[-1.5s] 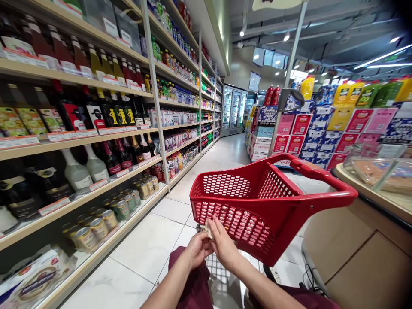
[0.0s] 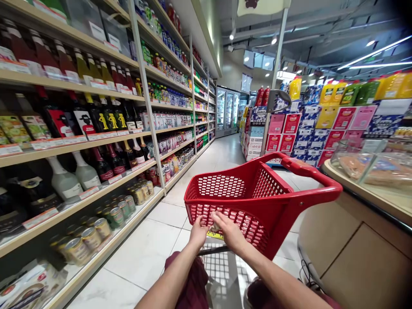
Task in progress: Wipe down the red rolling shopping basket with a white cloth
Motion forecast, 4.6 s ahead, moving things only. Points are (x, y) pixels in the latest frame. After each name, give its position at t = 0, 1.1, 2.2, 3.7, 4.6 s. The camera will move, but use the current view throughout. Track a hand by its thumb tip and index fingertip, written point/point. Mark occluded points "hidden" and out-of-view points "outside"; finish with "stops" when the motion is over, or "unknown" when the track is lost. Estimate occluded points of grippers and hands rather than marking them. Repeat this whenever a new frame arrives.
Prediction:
white cloth: (216, 221) (230, 221) (266, 193) (303, 198) (258, 200)
left hand: (212, 228)/(209, 218) (234, 225)/(239, 225) (242, 225)/(245, 220) (255, 228)/(259, 212) (235, 229)/(237, 212)
right hand: (223, 225)/(211, 216) (231, 227)/(233, 211) (263, 221)/(253, 211) (313, 216)/(299, 204) (263, 222)/(252, 211)

